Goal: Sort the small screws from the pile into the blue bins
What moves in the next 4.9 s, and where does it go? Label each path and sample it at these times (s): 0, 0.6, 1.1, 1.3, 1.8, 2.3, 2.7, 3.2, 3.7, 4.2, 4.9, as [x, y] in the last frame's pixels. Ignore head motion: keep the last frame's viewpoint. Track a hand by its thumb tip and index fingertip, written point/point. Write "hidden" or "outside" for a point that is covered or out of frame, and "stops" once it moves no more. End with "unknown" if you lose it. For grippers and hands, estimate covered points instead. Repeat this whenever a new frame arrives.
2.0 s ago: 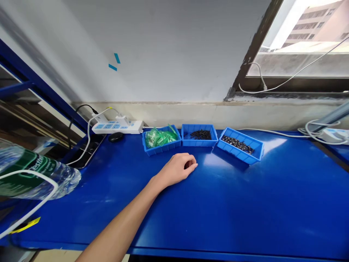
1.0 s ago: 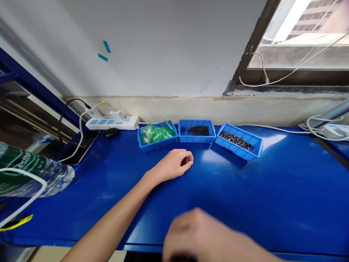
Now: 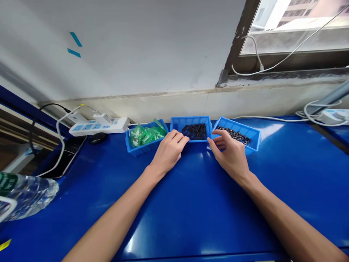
blue plastic bin: [191, 130] [192, 134] [193, 137] [194, 136] [194, 133] [195, 114] [191, 124] stops
blue plastic bin: [237, 135] [237, 135] [237, 135] [237, 135] [237, 135] [237, 135] [233, 134] [240, 126] [205, 135] [155, 132] [158, 136]
bunch of black screws: [195, 132] [196, 134] [200, 146] [203, 151] [195, 161] [195, 161] [195, 161] [195, 161] [195, 161] [195, 161] [191, 170]
bunch of shiny small screws: [236, 135] [236, 135] [236, 135] [236, 135] [236, 135] [236, 135] [232, 135] [239, 127] [206, 138] [166, 134] [169, 138]
left hand: [180, 141]/[187, 141] [179, 146]/[187, 148] [191, 152]/[194, 149] [192, 153]/[200, 144] [180, 152]/[195, 143] [184, 129]/[195, 128] [185, 132]/[192, 135] [186, 134]/[193, 134] [205, 154]/[188, 109] [161, 144]/[136, 102] [169, 151]/[144, 108]
right hand: [208, 140]/[209, 136] [207, 140]/[213, 132] [207, 151]/[218, 149] [211, 149]/[211, 150] [214, 145]/[219, 151] [224, 131]/[229, 125] [227, 142]/[231, 120] [232, 136]/[244, 111] [205, 153]/[215, 116] [200, 150]/[193, 145] [188, 180]/[177, 164]

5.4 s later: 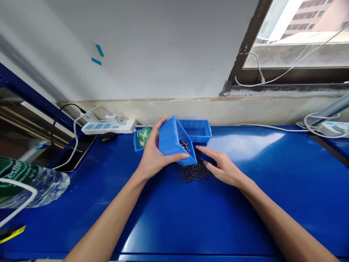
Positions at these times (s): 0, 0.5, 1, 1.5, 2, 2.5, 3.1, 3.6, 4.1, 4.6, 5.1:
blue plastic bin: [177, 141] [199, 139] [219, 129] [246, 131] [233, 137] stops
blue plastic bin: [142, 140] [142, 140] [142, 140] [142, 140] [142, 140] [142, 140] [132, 140] [110, 127] [133, 143] [192, 141] [186, 135]
bunch of shiny small screws: [184, 146] [191, 154] [197, 160] [197, 160] [197, 160] [197, 160] [197, 160] [197, 160] [197, 160] hidden hidden
bunch of green plastic bags: [143, 136] [143, 136] [143, 136] [143, 136] [143, 136] [143, 136] [142, 136] [130, 125] [154, 142] [169, 149] [183, 157]
left hand: [190, 157]/[170, 117] [206, 153]/[199, 114] [225, 142]/[221, 103] [194, 140]/[198, 133] [193, 144]/[199, 134] [160, 156]/[166, 155] [158, 161]/[160, 165] [157, 152]/[159, 141] [164, 159]/[152, 133] [195, 166]/[189, 122] [188, 150]/[179, 123]
right hand: [205, 161]/[192, 148] [204, 163]/[196, 164] [211, 155]/[207, 147] [239, 140]/[231, 137] [232, 145]/[221, 141] [202, 143]/[197, 136] [164, 144]/[163, 143] [153, 137]/[153, 141] [150, 141]/[159, 119] [203, 147]/[196, 136] [210, 153]/[209, 149]

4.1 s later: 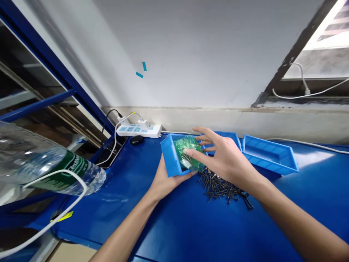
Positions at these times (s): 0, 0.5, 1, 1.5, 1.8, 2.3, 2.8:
blue plastic bin: [181, 155] [228, 159] [216, 151] [180, 148] [166, 128] [173, 144] [172, 143]
bunch of green plastic bags: [189, 152] [202, 161] [217, 171] stops
left hand: [197, 170]/[182, 141] [225, 181]/[221, 134] [220, 163]/[211, 134] [185, 138]/[170, 126] [165, 140]/[134, 113] [175, 154]/[181, 149] [172, 151]/[177, 149]
right hand: [186, 151]/[192, 129] [236, 162]/[227, 149] [243, 168]/[240, 164] [205, 166]/[200, 153] [183, 145]/[181, 143] [197, 143]/[190, 143] [184, 161]/[191, 155]

